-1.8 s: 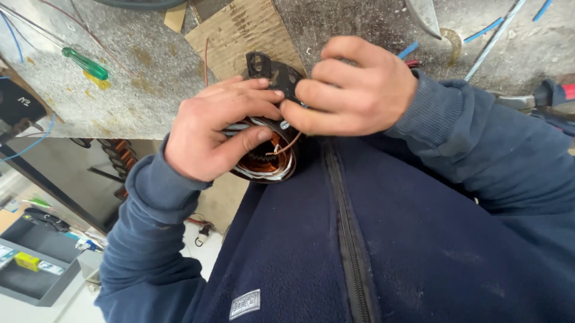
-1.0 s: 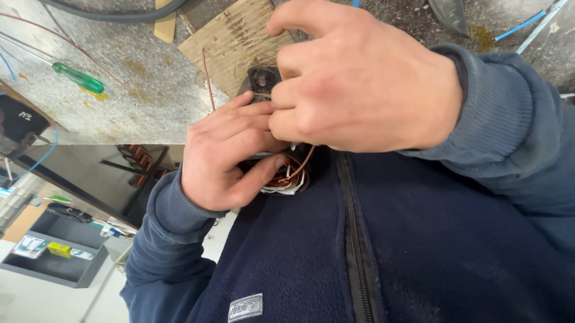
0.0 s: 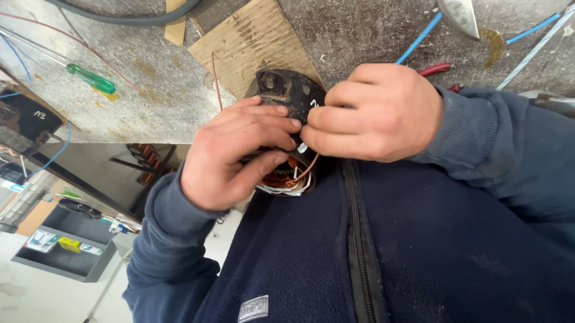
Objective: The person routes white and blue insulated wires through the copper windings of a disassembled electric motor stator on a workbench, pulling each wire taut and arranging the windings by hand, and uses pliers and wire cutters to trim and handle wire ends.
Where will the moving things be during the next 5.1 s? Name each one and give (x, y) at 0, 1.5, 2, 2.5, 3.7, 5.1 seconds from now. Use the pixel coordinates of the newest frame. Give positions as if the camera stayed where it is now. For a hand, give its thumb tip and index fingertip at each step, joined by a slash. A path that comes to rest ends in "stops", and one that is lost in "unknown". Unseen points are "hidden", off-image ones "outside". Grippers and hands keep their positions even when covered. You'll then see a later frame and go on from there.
motor stator with copper windings: (284, 139) (280, 155) (262, 147) (242, 135) (251, 142) (239, 147)
blue lead wire: (415, 43) (300, 116) (319, 46) stops
brown lead wire: (310, 167) (310, 167) (310, 167) (308, 128) (290, 149) (286, 116)
left hand: (281, 155)/(285, 142) (272, 148)/(276, 139) (277, 140)/(277, 132) (265, 126)/(262, 128) (273, 134)/(267, 130) (271, 133)/(265, 126)
right hand: (331, 137)/(308, 129) (306, 138)/(309, 111) (319, 136)/(309, 110) (358, 105)/(356, 102) (325, 138)/(315, 113) (329, 98)/(326, 88)

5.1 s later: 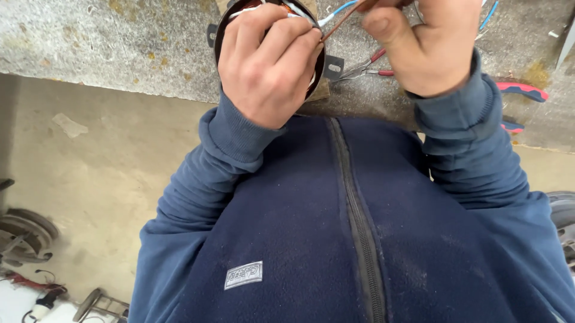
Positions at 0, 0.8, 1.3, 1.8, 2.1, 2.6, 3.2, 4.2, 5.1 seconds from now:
motor stator with copper windings: (271, 49) (270, 50) (270, 48) (264, 61) (251, 61) (250, 64) (255, 67) (216, 88) (216, 88)
brown lead wire: (346, 18) (293, 39) (264, 51) stops
long white insulating sleeve: (484, 13) (484, 13) (447, 36) (389, 51) (347, 30) (367, 7) (524, 17) (465, 93) (469, 64)
red and black wire cutters: (517, 100) (517, 100) (517, 100) (517, 100) (517, 100) (517, 100) (517, 100) (517, 100) (389, 138)
left hand: (311, 44)/(316, 27) (282, 58)/(287, 42) (283, 48)/(289, 33) (282, 44)/(290, 36) (296, 53)/(292, 40) (297, 52)/(296, 41) (294, 110)/(289, 59) (341, 114)/(340, 113) (357, 119)/(355, 112)
right hand: (377, 24)/(377, 13) (505, 41)/(506, 23) (467, 22)/(465, 18) (362, 53)/(344, 25) (343, 48)/(322, 20) (369, 29)/(350, 19) (392, 67)/(390, 56) (385, 131)/(377, 125) (375, 146)/(387, 113)

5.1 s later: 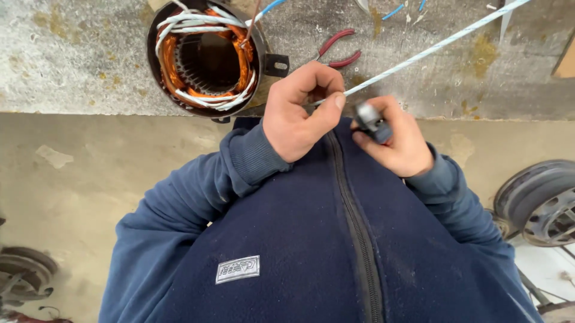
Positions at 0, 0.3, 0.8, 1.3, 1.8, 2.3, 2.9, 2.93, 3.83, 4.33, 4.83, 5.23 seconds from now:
brown lead wire: (255, 16) (255, 16) (255, 16) (255, 16) (255, 16) (255, 16) (255, 16) (255, 16) outside outside outside outside
long white insulating sleeve: (440, 46) (434, 30) (428, 23) (422, 19) (424, 25) outside stops
short white sleeve piece: hidden hidden hidden hidden hidden (332, 141) (327, 133) (325, 134) outside outside outside outside
red and black wire cutters: (373, 123) (371, 110) (368, 101) (374, 104) (368, 105) (378, 81) (398, 65) stops
left hand: (340, 100)/(338, 93) (334, 99)/(331, 88) (334, 96)/(328, 86) (334, 102)/(328, 92) (333, 107)/(326, 98) (326, 147)/(328, 134) (317, 153)/(316, 127) (316, 154)/(314, 127) unknown
right hand: (361, 137)/(370, 104) (359, 125)/(363, 85) (363, 112)/(366, 75) (367, 115)/(367, 82) (339, 114)/(355, 96) (356, 98)/(379, 72) (333, 133)/(337, 119) (332, 132)/(336, 119) outside outside outside outside

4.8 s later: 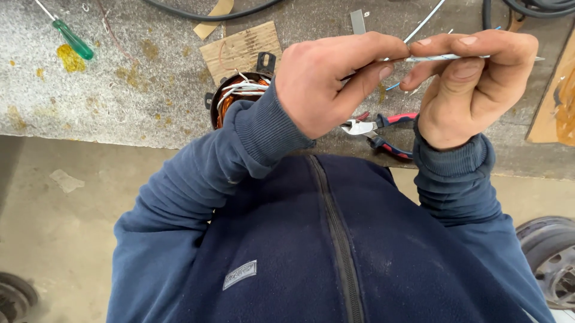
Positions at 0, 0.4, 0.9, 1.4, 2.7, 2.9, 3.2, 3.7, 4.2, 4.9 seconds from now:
motor stator with copper windings: (241, 97) (241, 97) (241, 97) (241, 97) (241, 97) (251, 119) (255, 118) (251, 115) stops
brown lead wire: (395, 60) (370, 65) (331, 92) (318, 94) (360, 80) (359, 83) (358, 100) (357, 89) (352, 88) (354, 83)
short white sleeve piece: (438, 57) (414, 56) (356, 86) (334, 91) (324, 90) (325, 91) (318, 101) stops
left hand: (388, 69)/(399, 54) (371, 76)/(372, 60) (314, 110)/(319, 96) (311, 105)/(317, 87) (301, 121)/(296, 80) (297, 116)/(297, 101) (299, 104)/(298, 97) (291, 109)/(278, 110) (283, 113)/(287, 106) (285, 114)/(283, 105)
right hand: (467, 62)/(468, 48) (428, 55)/(431, 36) (352, 78)/(359, 69) (320, 83)/(330, 79) (318, 90)/(317, 82) (319, 93)/(319, 85) (312, 99)/(312, 94) (312, 98)/(309, 89) (307, 100)/(306, 93) (311, 98)/(308, 91)

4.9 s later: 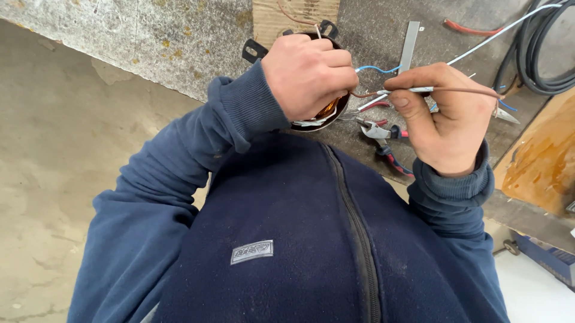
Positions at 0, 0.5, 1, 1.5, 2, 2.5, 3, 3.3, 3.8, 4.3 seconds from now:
motor stator with copper windings: (310, 83) (299, 95) (299, 95) (302, 81) (304, 72) (301, 61) (302, 61) (303, 67) stops
brown lead wire: (440, 89) (423, 83) (398, 81) (416, 84) (396, 143) (410, 116) (415, 86) (416, 100) (418, 97) (418, 88)
short white sleeve piece: (406, 91) (394, 82) (360, 80) (370, 83) (371, 108) (374, 108) (375, 100) (372, 103) (367, 85) (374, 82)
left hand: (343, 92)/(346, 83) (376, 94)/(394, 73) (351, 90)/(359, 77) (343, 93)/(342, 81) (345, 84)/(338, 83) (336, 86)/(337, 84) (340, 89)/(339, 83) (341, 91)/(340, 82) (336, 85)/(336, 80) (336, 81)/(335, 78)
right hand: (397, 88)/(399, 80) (440, 90)/(426, 69) (442, 84)/(428, 76) (436, 100)/(442, 85) (363, 104)/(375, 96) (356, 100)/(368, 95) (356, 101)/(360, 99) (351, 100)/(355, 93) (417, 98)/(423, 88) (406, 85)/(415, 81)

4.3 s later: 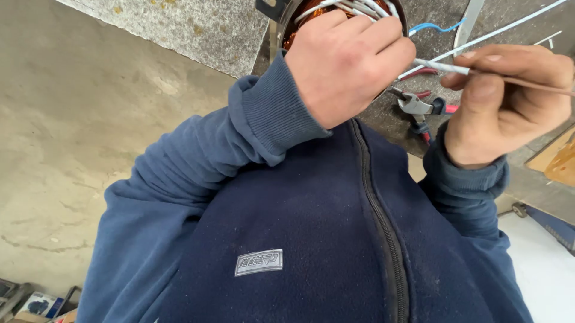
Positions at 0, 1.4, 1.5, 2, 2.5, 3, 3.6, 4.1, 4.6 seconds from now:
motor stator with copper windings: (343, 40) (327, 37) (327, 37) (331, 33) (325, 26) (326, 24) (325, 21) (324, 26) (326, 30)
brown lead wire: (503, 79) (483, 64) (483, 60) (486, 46) (479, 48) (481, 53) (484, 50) (485, 58) (478, 47)
short white sleeve piece: (440, 66) (428, 62) (427, 63) (430, 57) (430, 61) (432, 63) (427, 60) (424, 64) (416, 58)
left hand: (386, 61)/(386, 58) (385, 61)/(377, 52) (388, 63)/(377, 54) (371, 57)/(374, 50) (377, 61)/(376, 55) (373, 60)/(375, 55) (382, 59)/(383, 43) (375, 59)/(379, 47) (370, 58)/(383, 43)
right hand: (488, 76)/(500, 65) (404, 62)/(423, 56) (401, 62)/(418, 52) (400, 59)/(408, 56) (404, 61)/(413, 52) (394, 64)/(407, 53) (398, 61)/(408, 50) (391, 51)/(401, 55) (390, 57)/(401, 52)

